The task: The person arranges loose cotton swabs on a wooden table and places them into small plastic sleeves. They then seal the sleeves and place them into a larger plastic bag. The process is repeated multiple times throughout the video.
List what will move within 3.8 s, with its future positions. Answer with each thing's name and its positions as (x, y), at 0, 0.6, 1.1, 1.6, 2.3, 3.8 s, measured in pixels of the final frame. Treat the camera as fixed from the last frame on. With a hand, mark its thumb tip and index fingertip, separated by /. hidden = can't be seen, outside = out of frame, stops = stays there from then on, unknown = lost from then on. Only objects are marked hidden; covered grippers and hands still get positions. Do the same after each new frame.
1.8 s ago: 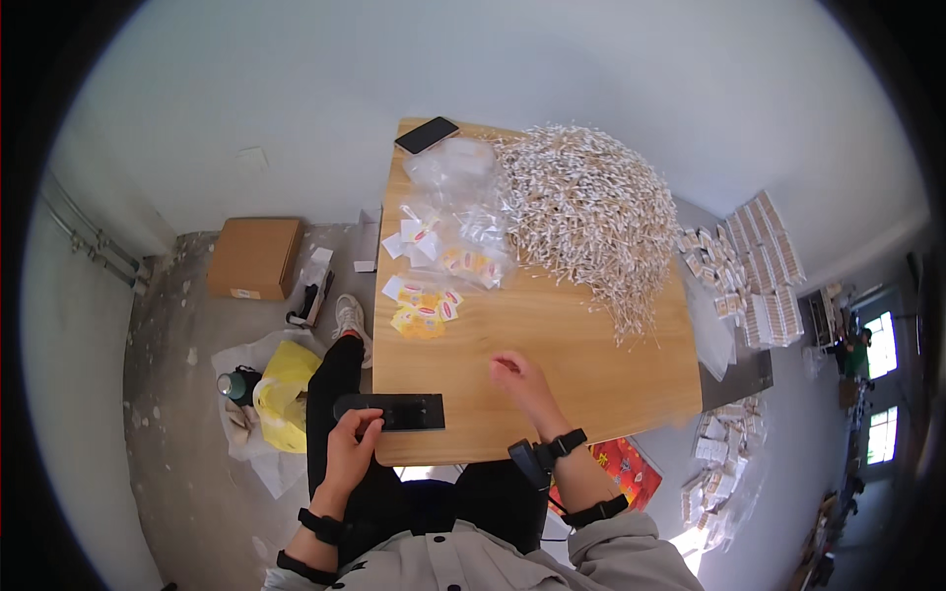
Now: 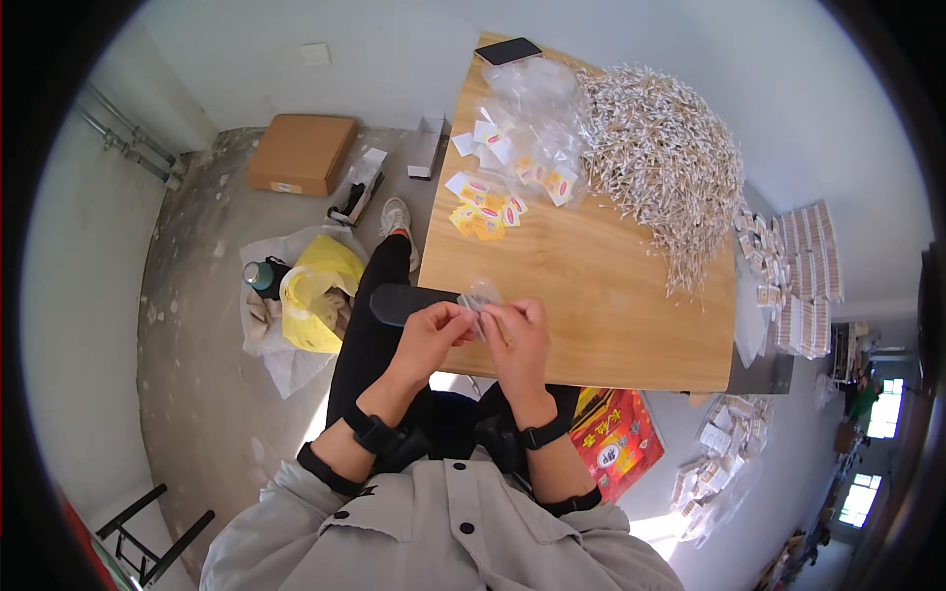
small clear plastic sleeve: (477, 306) (480, 311) (466, 313) (474, 322) (479, 347) (401, 307)
left hand: (474, 316)/(476, 322) (470, 321)/(471, 323) (471, 320)/(472, 325) (472, 341)/(462, 343) (477, 368)/(481, 311) (406, 332)/(419, 282)
right hand: (491, 315)/(492, 308) (489, 319)/(493, 309) (472, 337)/(474, 315) (497, 328)/(495, 316) (480, 336)/(463, 348) (478, 321)/(464, 326)

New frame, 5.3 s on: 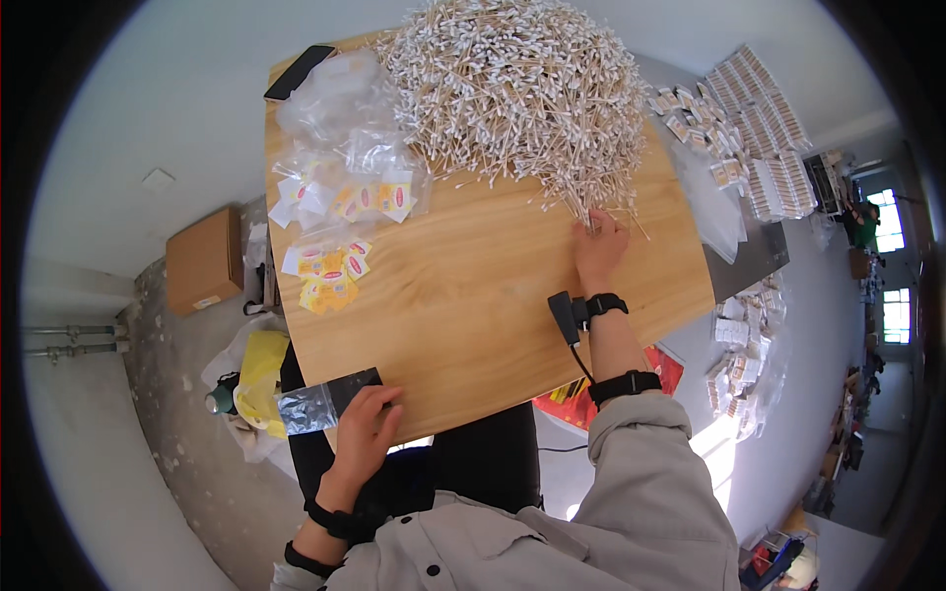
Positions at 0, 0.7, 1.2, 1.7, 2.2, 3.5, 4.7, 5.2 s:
bunch of cotton swabs: (594, 216) (447, 273) (447, 285) (422, 318) (429, 328) (423, 344) (423, 329) (427, 331)
left hand: (396, 410)/(397, 393) (447, 353)/(423, 304) (461, 339)/(435, 287) (456, 364)/(428, 318) (455, 380)/(437, 335) (424, 367)/(420, 361) (453, 370)/(417, 319) (457, 370)/(420, 321)
right hand: (574, 225)/(593, 213) (466, 302)/(459, 282) (469, 263)/(452, 240) (489, 233)/(492, 219) (467, 302)/(464, 293) (431, 335)/(435, 327) (438, 284)/(451, 274) (448, 287)/(453, 277)

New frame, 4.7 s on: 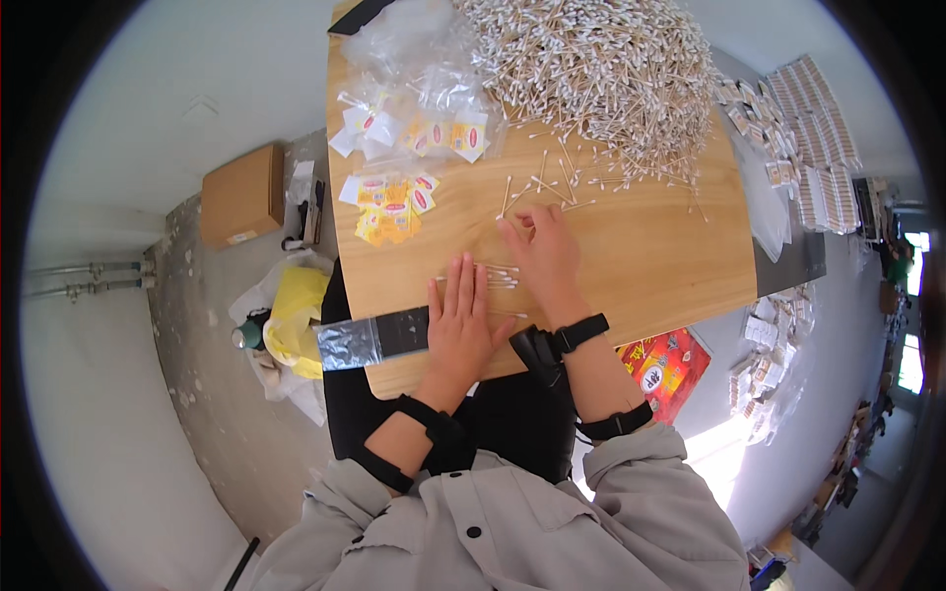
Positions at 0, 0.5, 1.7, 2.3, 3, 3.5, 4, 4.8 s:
bunch of cotton swabs: (482, 276) (486, 279) (484, 275) (489, 276) (493, 277) (480, 279) (472, 295) (477, 293)
left hand: (506, 322)/(478, 265) (511, 322)/(481, 267) (503, 315)/(450, 245) (513, 326)/(471, 249) (507, 324)/(468, 246) (487, 304)/(443, 248) (500, 335)/(462, 275) (511, 340)/(468, 275)
right hand: (504, 232)/(519, 224) (514, 237)/(520, 227) (514, 228)/(515, 224) (534, 255)/(539, 242) (543, 265)/(533, 244) (553, 247)/(537, 223) (512, 256)/(512, 230) (487, 267)/(482, 262)

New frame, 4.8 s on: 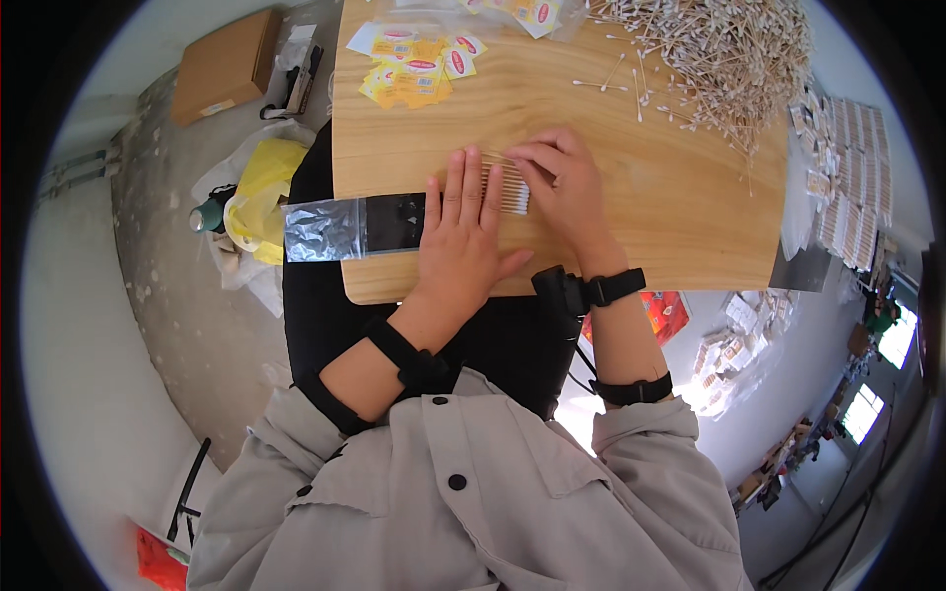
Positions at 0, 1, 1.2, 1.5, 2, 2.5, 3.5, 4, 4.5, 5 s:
bunch of cotton swabs: (498, 188) (496, 185) (494, 184) (489, 184) (456, 208) (416, 216) (395, 215) stops
left hand: (524, 253)/(494, 163) (489, 268)/(467, 150) (489, 246)/(432, 141) (497, 244)/(439, 143) unknown
right hand: (519, 160)/(515, 153) (570, 160)/(554, 125) (571, 161)/(558, 125) (563, 160)/(547, 125) (502, 170)/(495, 135) (466, 173)/(488, 133) (434, 164)/(436, 133) (433, 168)/(434, 133) (425, 167)/(431, 130) (423, 169)/(432, 131)

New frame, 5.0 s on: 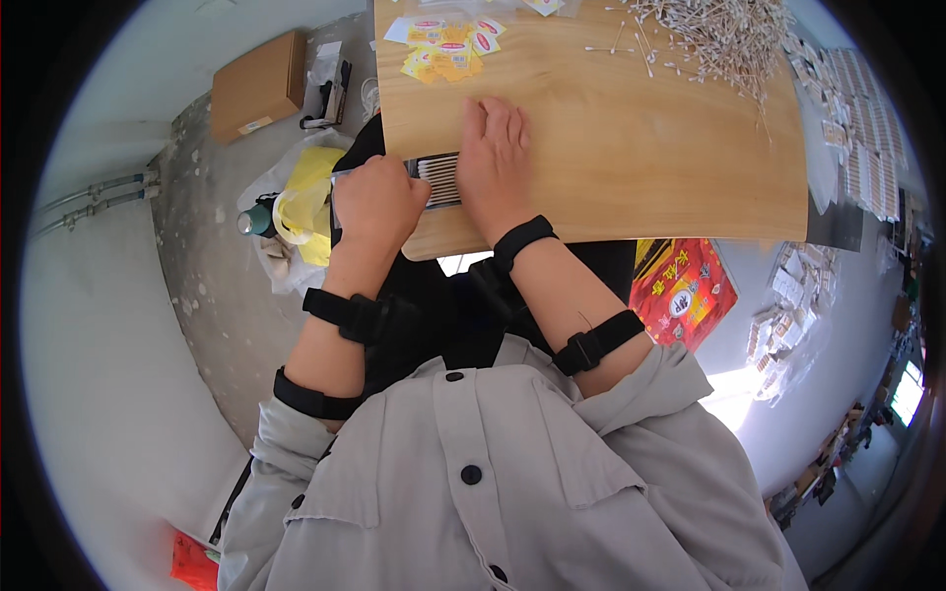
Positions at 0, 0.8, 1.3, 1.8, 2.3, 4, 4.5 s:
small clear plastic sleeve: (370, 189) (382, 192) (389, 192) (392, 199) (388, 206) (387, 193) (392, 197)
bunch of cotton swabs: (442, 180) (429, 185) (428, 186) (427, 194) (421, 201) (424, 187) (428, 192)
yellow paper label: hidden hidden hidden (488, 37) (481, 57) (469, 169) (478, 150)
left hand: (409, 184)/(395, 188) (374, 171)/(370, 177) (371, 172)/(380, 179) (352, 184)/(365, 186) (327, 200)/(355, 192) (375, 177)/(381, 180) (366, 185)/(373, 184)
right hand: (466, 134)/(469, 101) (450, 137)/(446, 105) (480, 130)/(490, 101) (467, 63)/(491, 47) (479, 75)/(483, 47) (473, 169)/(477, 166) (486, 146)/(488, 148)

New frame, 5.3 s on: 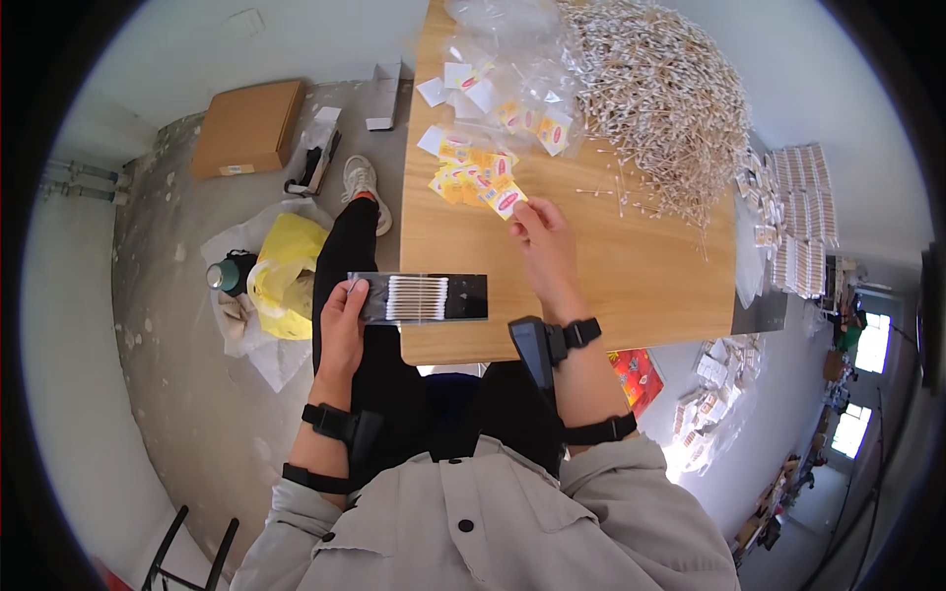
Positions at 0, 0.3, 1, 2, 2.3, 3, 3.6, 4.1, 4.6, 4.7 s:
bunch of cotton swabs: (417, 297) (422, 294) (418, 288) (411, 295) (398, 298) stops
yellow paper label: (504, 198) (464, 272) (438, 288) (415, 297) (398, 301) (405, 299) stops
single cotton swab: hidden hidden hidden hidden hidden (578, 213) (555, 265) (548, 279) stops
single cotton swab: hidden hidden hidden hidden hidden (616, 195) (616, 195) (583, 231) (568, 264) (566, 264)
single cotton swab: hidden hidden hidden hidden hidden (620, 179) (620, 179) (620, 179) (559, 244) (551, 254)
left hand: (361, 282)/(367, 283) (363, 273)/(372, 282) (383, 274)/(386, 273) (373, 268)/(380, 279) (347, 274)/(354, 278) (556, 311)/(562, 262) (552, 331)/(555, 259) (556, 331)/(562, 267) stops
right hand: (516, 205)/(512, 204) (475, 275)/(480, 263) (448, 296)/(452, 279) (446, 271)/(448, 242) (457, 262)/(474, 234) (577, 228)/(582, 222) (599, 213)/(609, 209) (590, 248)/(593, 238) (582, 249)/(582, 244) (577, 257)/(578, 252)

